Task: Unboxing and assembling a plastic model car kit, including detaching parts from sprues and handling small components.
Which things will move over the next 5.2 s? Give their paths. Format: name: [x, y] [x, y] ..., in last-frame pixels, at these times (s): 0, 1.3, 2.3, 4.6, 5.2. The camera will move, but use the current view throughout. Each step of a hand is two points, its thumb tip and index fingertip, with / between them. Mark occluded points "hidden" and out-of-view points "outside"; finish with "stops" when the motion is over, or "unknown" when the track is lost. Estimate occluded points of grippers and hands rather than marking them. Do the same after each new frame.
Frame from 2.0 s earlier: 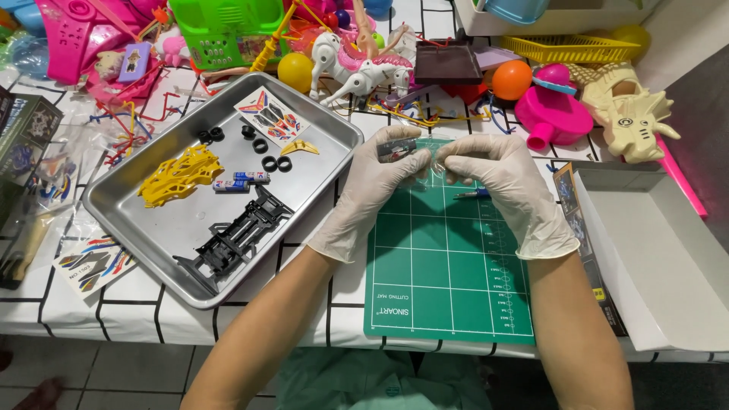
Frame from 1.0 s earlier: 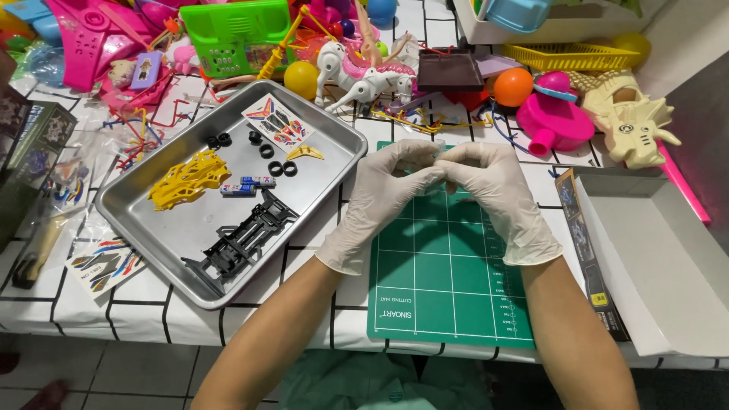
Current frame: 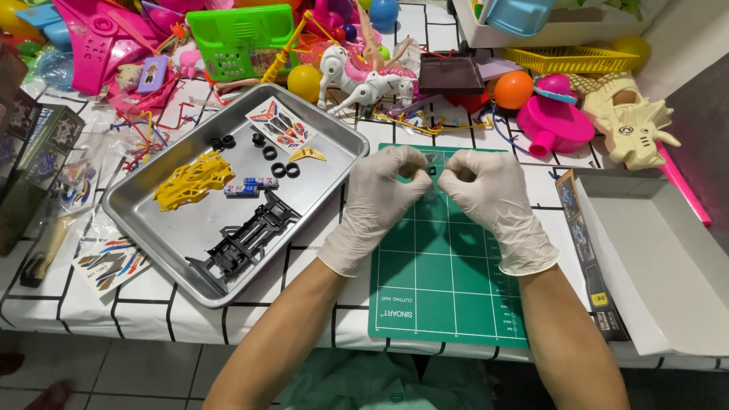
small clear plastic parts bag: [434, 175] [311, 110] [321, 108] hidden hidden
left hand: [416, 172]/[426, 164] [272, 106]/[270, 92] [217, 110]/[219, 94] [262, 184]/[269, 174] [300, 197]/[314, 174]
right hand: [448, 173]/[448, 184] [335, 115]/[339, 104] [340, 99]/[338, 94] unknown

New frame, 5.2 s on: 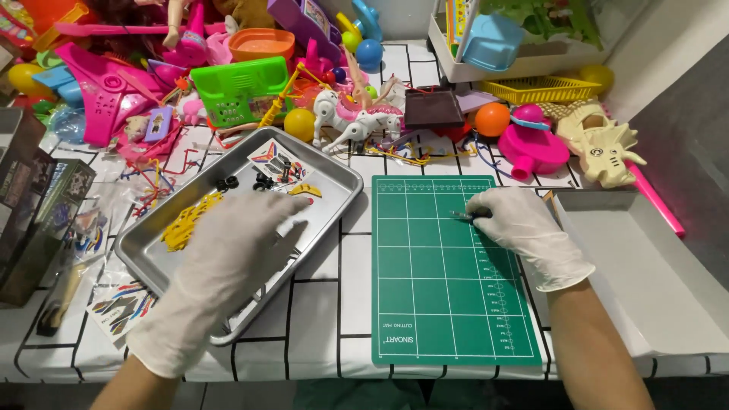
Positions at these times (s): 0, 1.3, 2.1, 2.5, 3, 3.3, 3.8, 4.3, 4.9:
blue-handled screwdriver: [467, 216] hidden hidden hidden hidden hidden hidden [511, 193] [511, 193]
thin metal axle: hidden hidden hidden hidden hidden hidden [321, 146] [373, 166] [425, 204]
left hand: [301, 231]/[313, 210] [304, 230]/[325, 212] [208, 213]/[205, 195] [204, 243]/[200, 202] [251, 210]/[250, 206] [247, 208]/[244, 209] [314, 175]/[320, 139] [376, 168]/[375, 148] [419, 196]/[414, 177]
right hand: [479, 219]/[468, 208] [461, 169]/[455, 150] [472, 183]/[466, 166] [467, 186]/[461, 169] [470, 185]/[464, 172] [469, 185]/[464, 173] [446, 196]/[438, 179] [429, 214]/[420, 186] [424, 217]/[415, 202]

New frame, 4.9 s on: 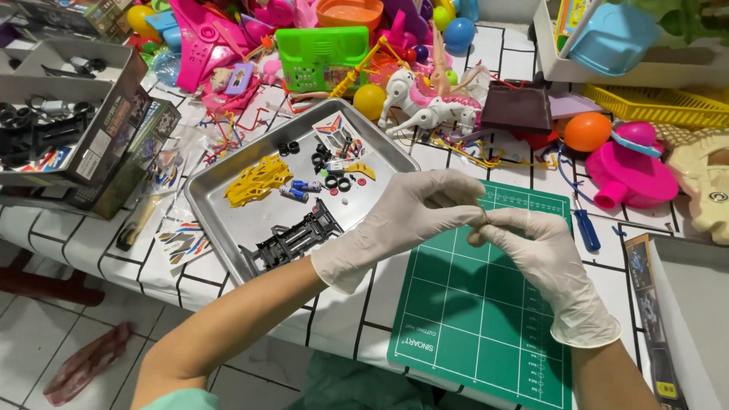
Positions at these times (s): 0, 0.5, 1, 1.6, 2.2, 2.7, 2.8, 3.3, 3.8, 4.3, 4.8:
thin metal axle: [483, 216] [508, 200] [527, 190] [534, 189] [511, 201] [504, 208] [504, 208] [505, 207] [504, 207] [503, 208] [497, 210]
black wheel hub: hidden [321, 166] [397, 152] [507, 181] [495, 193] stops
left hand: [480, 207]/[479, 185] [327, 155]/[326, 146] [396, 166]/[408, 135] [517, 202]/[514, 169] [493, 192]/[499, 179] [492, 195]/[494, 186] [492, 194]/[493, 189] [492, 196]/[493, 193] [496, 199]/[496, 194] [495, 202]/[497, 190] [491, 202]/[496, 190]
right hand: [478, 229]/[472, 211] [521, 203]/[511, 192] [534, 198]/[528, 182] [548, 192]/[534, 187] [521, 210]/[507, 207] [514, 211]/[497, 210] [515, 211]/[498, 210] [514, 208]/[498, 208] [513, 207]/[497, 207] [512, 210]/[494, 209] [505, 218]/[488, 218]

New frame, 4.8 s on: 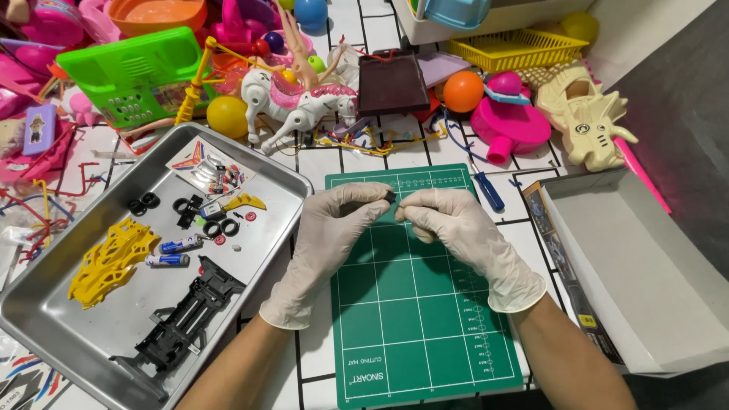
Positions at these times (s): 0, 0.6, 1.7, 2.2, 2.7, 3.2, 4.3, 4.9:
thin metal axle: [399, 206] [396, 209] [398, 204] [396, 215] [396, 223] [404, 213] hidden [403, 203]
black wheel hub: [390, 197] [388, 202] [388, 198] [385, 212] [386, 222] [387, 213] [395, 211] [395, 204]
left hand: [388, 203]/[389, 189] [388, 209]/[387, 197] [393, 204]/[390, 182] [387, 202]/[394, 197] [389, 211]/[395, 209] [390, 201]/[399, 198] [393, 214]/[398, 199] [392, 210]/[395, 186]
right hand: [408, 211]/[392, 218] [403, 217]/[386, 218] [403, 210]/[389, 212] [399, 219]/[388, 231] [399, 214]/[391, 233] [404, 214]/[396, 223] [417, 207]/[398, 218] [405, 211]/[389, 212]

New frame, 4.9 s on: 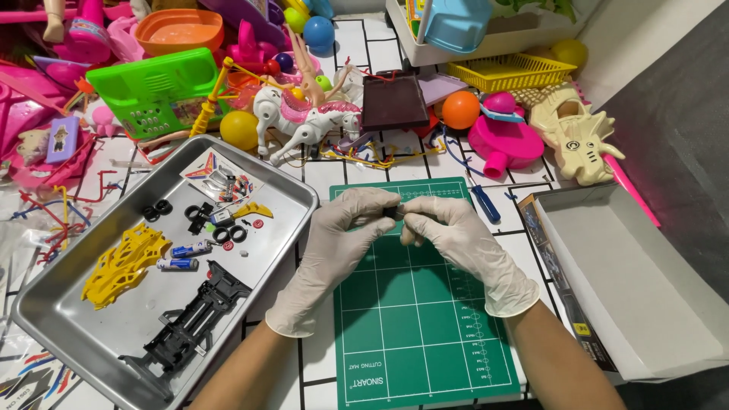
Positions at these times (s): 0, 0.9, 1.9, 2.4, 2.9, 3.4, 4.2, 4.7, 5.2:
black wheel hub: [396, 212] [395, 210] [392, 214] [392, 218] [392, 216] [392, 219] [395, 208] [386, 199] [390, 208]
left hand: [394, 218]/[397, 194] [396, 209]/[399, 198] [394, 223]/[397, 201] [399, 226]/[393, 204] [393, 223]/[392, 202] [394, 226]/[395, 207] [395, 216]/[399, 195] [381, 201]/[382, 180] [390, 209]/[394, 189]
right hand: [406, 219]/[391, 220] [409, 210]/[396, 218] [405, 221]/[391, 230] [415, 216]/[399, 230] [407, 217]/[398, 232] [412, 215]/[401, 230] [410, 210]/[399, 224] [414, 209]/[401, 209] [410, 214]/[397, 209]

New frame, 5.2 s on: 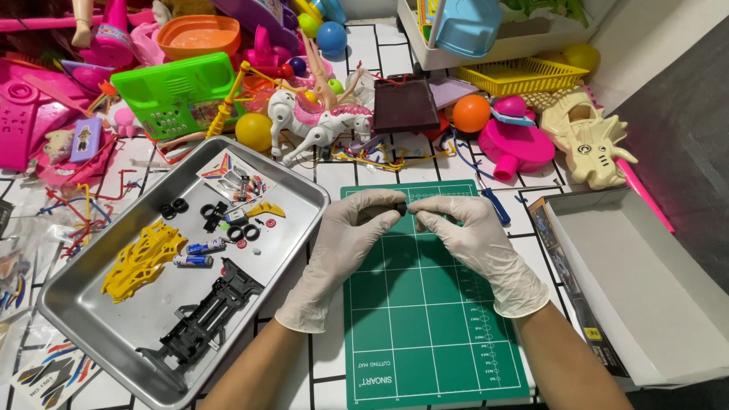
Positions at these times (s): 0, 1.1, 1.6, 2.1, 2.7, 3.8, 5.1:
black wheel hub: [401, 208] [404, 217] [410, 217] [412, 205] [410, 201] [427, 192] [419, 206]
black rubber tire: [251, 232] [251, 232] [251, 232] [251, 232] [249, 227] [410, 192] [414, 202]
left hand: [401, 209]/[405, 190] [404, 217]/[411, 204] [405, 218]/[413, 201] [197, 223]/[202, 197] [248, 236]/[252, 221] [410, 195]/[414, 178] [414, 206]/[411, 187]
right hand: [420, 214]/[407, 210] [420, 216]/[411, 210] [419, 217]/[411, 213] [423, 209]/[413, 202] [423, 209]/[412, 203] [427, 195]/[425, 189] [423, 209]/[417, 207]

